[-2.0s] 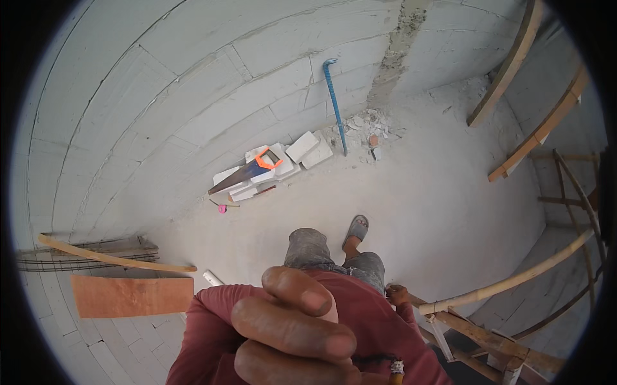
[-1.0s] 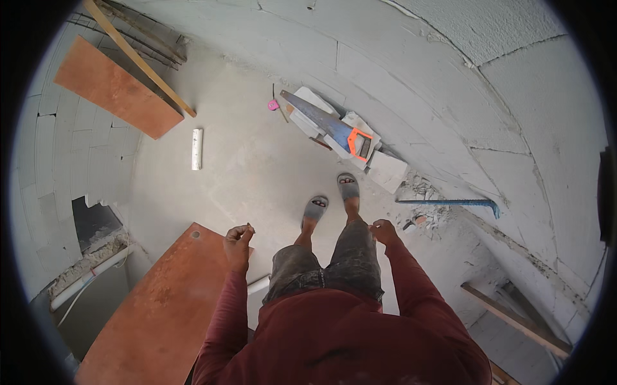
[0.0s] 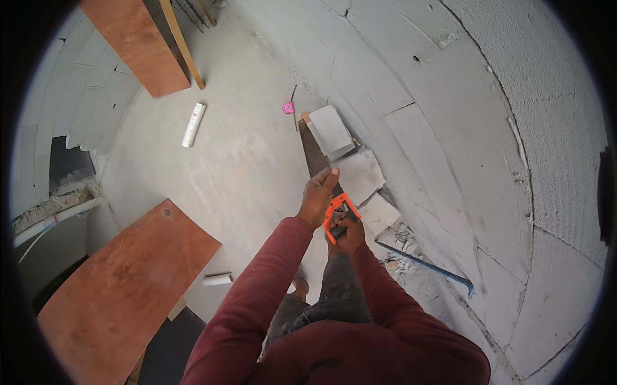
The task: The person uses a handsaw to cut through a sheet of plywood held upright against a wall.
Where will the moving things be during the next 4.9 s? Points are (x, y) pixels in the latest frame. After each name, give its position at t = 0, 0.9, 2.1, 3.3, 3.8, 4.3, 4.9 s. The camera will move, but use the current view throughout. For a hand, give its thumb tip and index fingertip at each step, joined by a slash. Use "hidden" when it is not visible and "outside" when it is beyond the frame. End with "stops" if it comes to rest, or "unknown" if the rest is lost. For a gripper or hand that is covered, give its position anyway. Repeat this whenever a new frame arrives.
handsaw with orange handle: (319, 168) (67, 287) hidden hidden hidden hidden hidden
left hand: (334, 175)/(331, 175) (119, 338)/(125, 341) unknown
right hand: (340, 221)/(342, 215) (89, 273)/(87, 264) unknown

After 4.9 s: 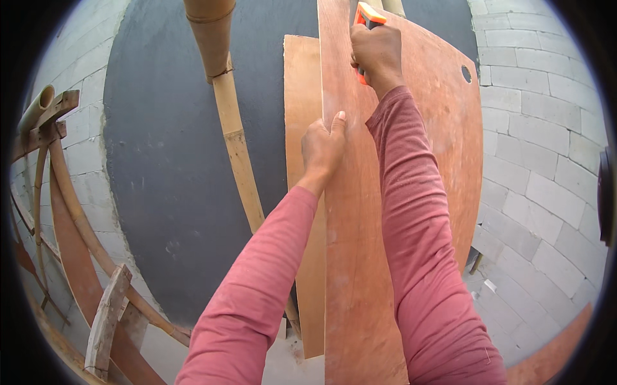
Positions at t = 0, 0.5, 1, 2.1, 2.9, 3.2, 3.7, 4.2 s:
handsaw with orange handle: (361, 12) (372, 22) (403, 40) (362, 20) (359, 11) (365, 37) (365, 38) (363, 29)
right hand: (361, 35)/(361, 48) (382, 16)/(383, 26) (415, 58)/(412, 67) (367, 29)/(367, 39) (370, 17)/(371, 24) (377, 58)/(376, 65) (377, 60)/(374, 64) (376, 52)/(376, 57)

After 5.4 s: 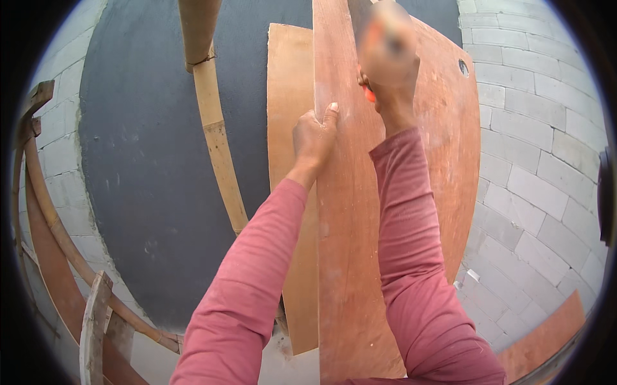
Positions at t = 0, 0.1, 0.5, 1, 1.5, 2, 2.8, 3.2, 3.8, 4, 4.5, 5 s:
handsaw with orange handle: (363, 19) (363, 56) (363, 34) (363, 46) (360, 47) (361, 56) (372, 29) (376, 53) (371, 30) (365, 74) (373, 87) (371, 90)
large reddish plywood sheet with holes: (390, 178) (382, 180) (388, 178) (387, 179) (387, 180) (385, 181) (399, 183) (397, 182) (403, 180) (388, 181) stops
right hand: (368, 44)/(367, 53) (372, 88)/(368, 98) (370, 57)/(368, 68) (374, 71)/(371, 77) (378, 77)/(375, 88) (379, 87)/(374, 87) (380, 40)/(379, 50) (383, 85)/(381, 96) (380, 47)/(381, 56) (382, 115)/(380, 128) (386, 134)/(382, 125) (381, 134)/(379, 151)

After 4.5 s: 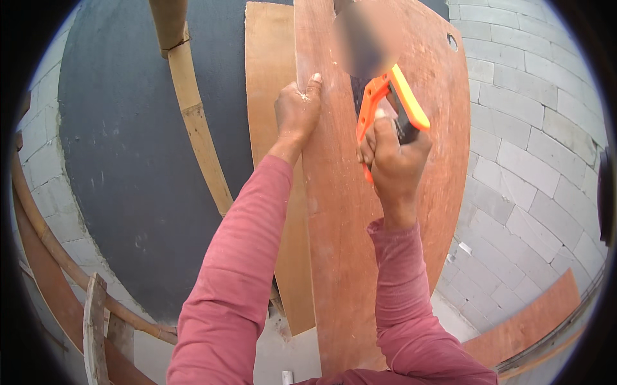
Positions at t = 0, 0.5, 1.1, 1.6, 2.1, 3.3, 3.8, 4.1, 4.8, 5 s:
handsaw with orange handle: (363, 53) (361, 56) (380, 82) (378, 74) (383, 83) (353, 43) (354, 51) (375, 63) (357, 57) (384, 140)
large reddish plywood sheet with holes: (386, 152) (387, 153) (389, 152) (392, 149) (395, 151) (393, 149) (392, 148) (400, 151) (390, 149) (394, 149)
left hand: (320, 76)/(314, 94) (319, 77)/(314, 94) (327, 76)/(320, 96) (329, 76)/(322, 94) (330, 76)/(322, 95) (329, 75)/(323, 94) (329, 76)/(324, 93) (338, 75)/(331, 92) (324, 76)/(318, 95) (331, 76)/(321, 94)
right hand: (380, 102)/(375, 93) (375, 102)/(373, 120) (397, 122)/(392, 110) (389, 113)/(385, 106) (388, 124)/(381, 129) (369, 45)/(374, 61) (371, 59)/(372, 66) (387, 101)/(386, 93) (371, 84)/(370, 79) (393, 181)/(394, 169)

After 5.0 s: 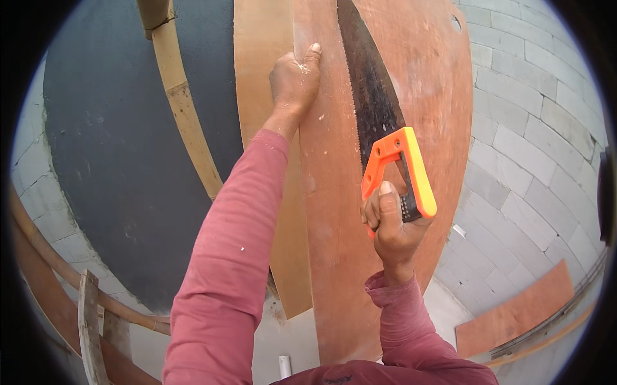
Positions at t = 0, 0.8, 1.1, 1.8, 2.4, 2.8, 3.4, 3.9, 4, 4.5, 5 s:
handsaw with orange handle: (377, 111) (367, 35) (391, 126) (369, 39) (363, 50) (372, 111) (364, 52) (361, 52) (363, 69) (361, 79) (362, 80)
large reddish plywood sheet with holes: (386, 123) (383, 126) (388, 124) (398, 144) (397, 146) (388, 135) stops
left hand: (317, 46)/(307, 66) (307, 46)/(294, 67) (314, 46)/(303, 66) (322, 45)/(313, 66) (319, 45)/(309, 64) (309, 43)/(298, 62) (322, 48)/(313, 64) (322, 45)/(312, 64) (314, 51)/(303, 69) stops
right hand: (387, 156)/(387, 142) (372, 77)/(369, 86) (405, 198)/(412, 159) (377, 89)/(373, 106) (368, 65)/(363, 79) (378, 180)/(373, 183) (372, 99)/(371, 115) (376, 92)/(376, 109) (369, 123)/(368, 144) (364, 137)/(362, 149) (365, 145)/(364, 155)

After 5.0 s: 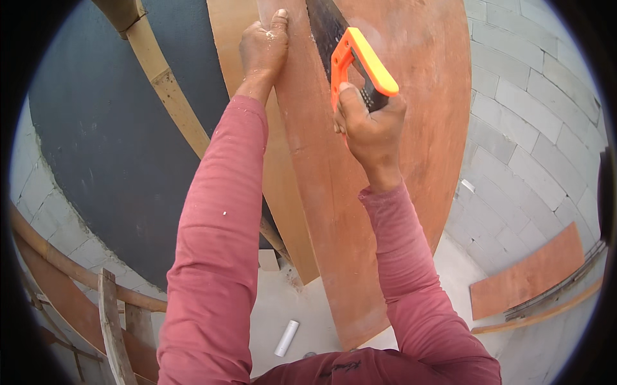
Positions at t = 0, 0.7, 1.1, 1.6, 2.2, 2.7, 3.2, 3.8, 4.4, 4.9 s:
handsaw with orange handle: (330, 31) (363, 143) (344, 112) (323, 50) (368, 153) (368, 158) (368, 186) (348, 102) (345, 101) (340, 86)
large reddish plywood sheet with holes: (376, 87) (374, 81) (366, 86) (373, 87) (378, 95) (378, 94) (375, 96) (381, 103) (385, 104) (385, 97)
left hand: (277, 11)/(272, 31) (277, 7)/(270, 25) (272, 9)/(267, 27) (279, 22)/(272, 47) (285, 44)/(278, 67) (287, 43)/(279, 68) (279, 40)/(272, 66) (288, 44)/(278, 64) (305, 84)/(292, 98) (306, 87)/(295, 96)
right hand: (343, 96)/(343, 108) (370, 207)/(371, 206) (362, 179)/(359, 174) (336, 103)/(334, 103) (386, 240)/(384, 223) (388, 237)/(386, 217) (381, 250)/(382, 225) (367, 170)/(366, 180) (361, 165)/(363, 176) (364, 161)/(362, 168)

